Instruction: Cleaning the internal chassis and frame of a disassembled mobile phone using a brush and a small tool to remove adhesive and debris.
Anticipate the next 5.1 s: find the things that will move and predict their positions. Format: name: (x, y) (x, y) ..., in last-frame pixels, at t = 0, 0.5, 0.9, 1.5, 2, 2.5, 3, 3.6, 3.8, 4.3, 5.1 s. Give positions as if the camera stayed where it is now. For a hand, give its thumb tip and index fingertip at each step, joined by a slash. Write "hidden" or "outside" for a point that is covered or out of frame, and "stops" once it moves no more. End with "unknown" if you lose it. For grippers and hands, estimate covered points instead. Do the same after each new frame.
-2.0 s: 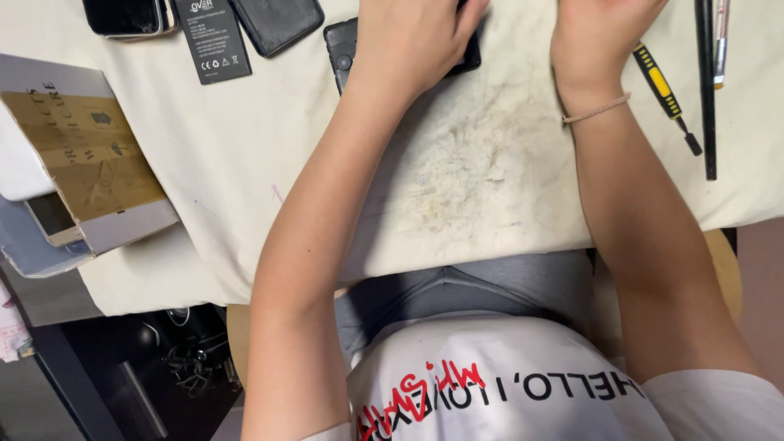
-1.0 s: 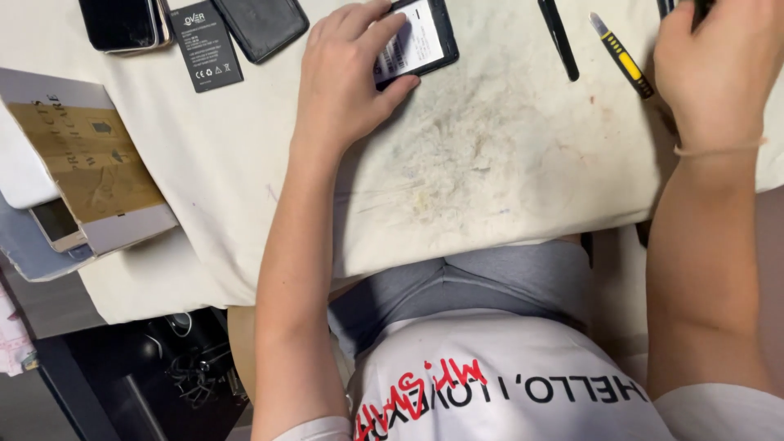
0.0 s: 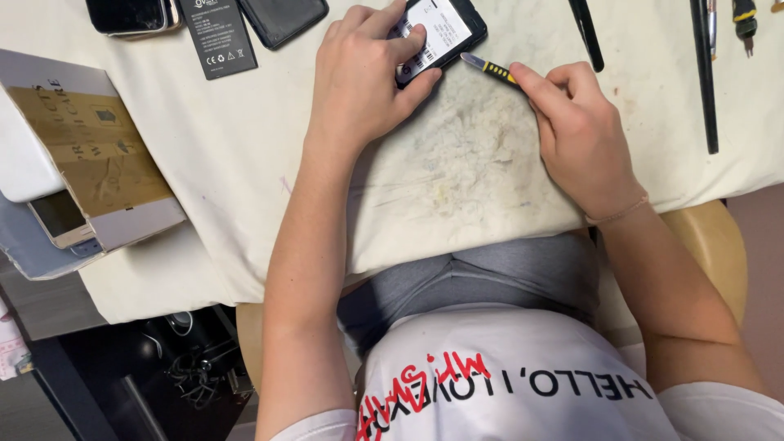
black phone chassis with white label: (423, 42) (424, 40) (424, 40) (426, 40) (426, 39) (428, 40) (429, 41) (429, 48) (431, 48) stops
yellow and black pry tool: (517, 80) (508, 85) (506, 85) (512, 80) (520, 76) (517, 74) (508, 78) (498, 70) (501, 68) (523, 81) (516, 64)
black plastic phone midframe: (423, 42) (424, 40) (424, 41) (426, 40) (427, 39) (427, 40) (427, 44) (426, 51) (429, 50) (439, 45) (436, 49)
left hand: (436, 76)/(417, 40) (438, 74)/(417, 40) (435, 76)/(416, 42) (438, 76)/(418, 41) (435, 77)/(416, 41) (437, 74)/(411, 48) (437, 69)/(409, 59) (438, 74)/(406, 66) (438, 76)/(407, 66) (453, 62)/(419, 36) (452, 64)/(416, 49)
right hand: (538, 96)/(516, 67) (530, 99)/(509, 72) (512, 94)/(496, 62) (522, 83)/(506, 53) (538, 91)/(514, 53) (543, 90)/(509, 54) (526, 93)/(497, 60) (519, 79)/(492, 49) (508, 69)/(487, 55) (515, 94)/(518, 46) (525, 72)/(508, 44)

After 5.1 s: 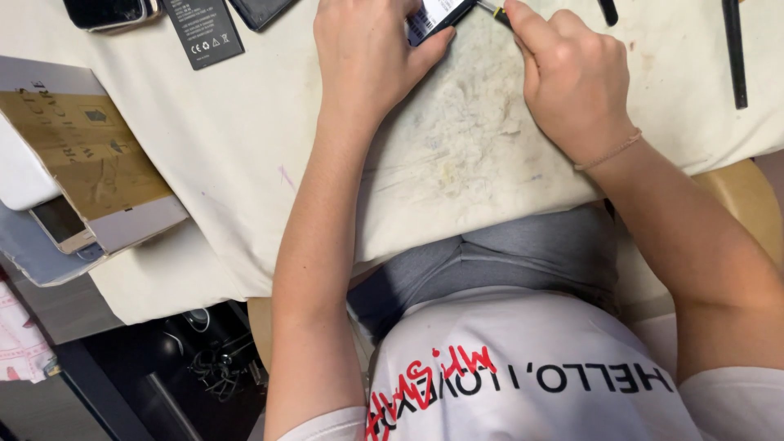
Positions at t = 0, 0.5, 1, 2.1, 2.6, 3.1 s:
black phone chassis with white label: (429, 16) (417, 8) (409, 19) stops
yellow and black pry tool: (517, 26) (521, 25) outside outside (463, 9) hidden
black plastic phone midframe: (429, 16) (417, 5) outside (309, 31) (275, 29) (241, 27)
left hand: (446, 32)/(407, 18) (441, 37)/outside outside outside unknown
right hand: (528, 33)/(507, 4) (523, 31)/(511, 12) outside (579, 6)/outside (437, 34)/outside outside

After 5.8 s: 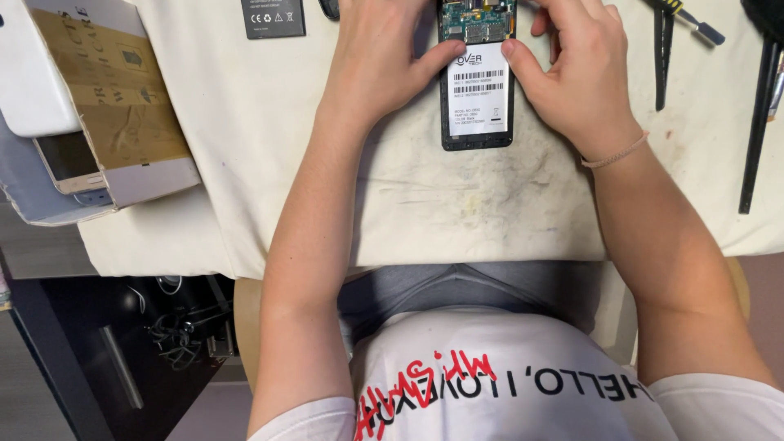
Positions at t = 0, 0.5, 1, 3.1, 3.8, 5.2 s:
black phone chassis with white label: (477, 66) (479, 67) (478, 67) (521, 52) (514, 55) (514, 48)
blue-green circuit board: (475, 22) (480, 23) (478, 24) (527, 18) (523, 17) (522, 7)
left hand: (459, 44)/(434, 4) (454, 33)/(439, 25) (449, 35)/(437, 3) (491, 58)/(477, 19) (487, 38)/(502, 15) (485, 32)/(498, 7)
right hand: (514, 45)/(528, 19) (514, 37)/(515, 8) (518, 37)/(540, 36) (567, 10)/outside (558, 15)/outside (546, 19)/(562, 2)

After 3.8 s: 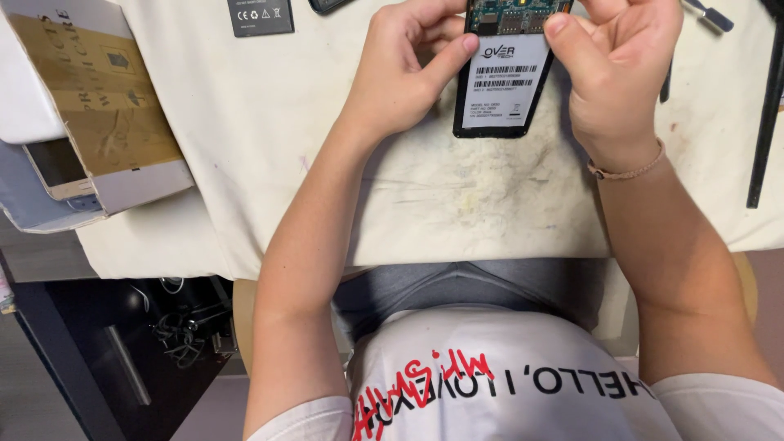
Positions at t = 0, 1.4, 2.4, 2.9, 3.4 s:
black phone chassis with white label: (506, 55) (503, 49) (502, 52) (490, 64) (486, 68)
blue-green circuit board: (514, 16) (512, 6) (510, 8) (493, 17) (487, 20)
left hand: (478, 38)/(493, 13) (475, 31)/(489, 4) (475, 29)/(491, 4) (470, 50)/outside (460, 60)/(433, 33)
right hand: (552, 11)/outside (539, 16)/outside (536, 27)/outside (520, 33)/outside (514, 40)/outside

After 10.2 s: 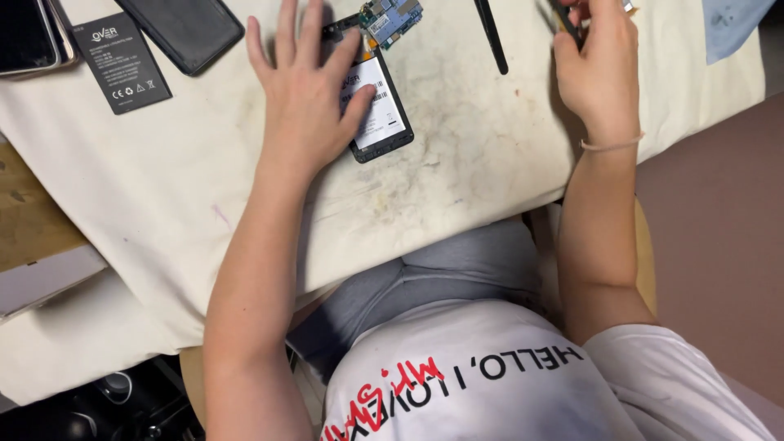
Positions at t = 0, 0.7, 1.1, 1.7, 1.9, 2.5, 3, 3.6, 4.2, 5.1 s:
black phone chassis with white label: (366, 91) (378, 88) (364, 84) (364, 84) (364, 84) (367, 81) (380, 64) (375, 69) stops
yellow and black pry tool: (568, 22) (540, 77) stops
small brush with clear pink handle: hidden hidden (588, 20) (614, 12) (623, 10) (646, 3) (525, 13) (404, 18) (397, 24) (392, 37)
left hand: (373, 83)/(356, 32) (379, 84)/(380, 27) (326, 40)/outside (256, 28)/(240, 4) (299, 55)/(264, 8) (369, 153)/(312, 40) (424, 141)/(355, 60) (447, 212)/(402, 112) (446, 206)/(403, 109) (447, 205)/(404, 109)
right hand: (575, 36)/(566, 11) (634, 8)/outside (584, 30)/(603, 17) (602, 3)/(597, 1) (601, 2)/outside (669, 12)/(677, 6) (534, 60)/(525, 62) (380, 14)/(381, 9) (376, 16)/(378, 17) (367, 31)/(370, 31)

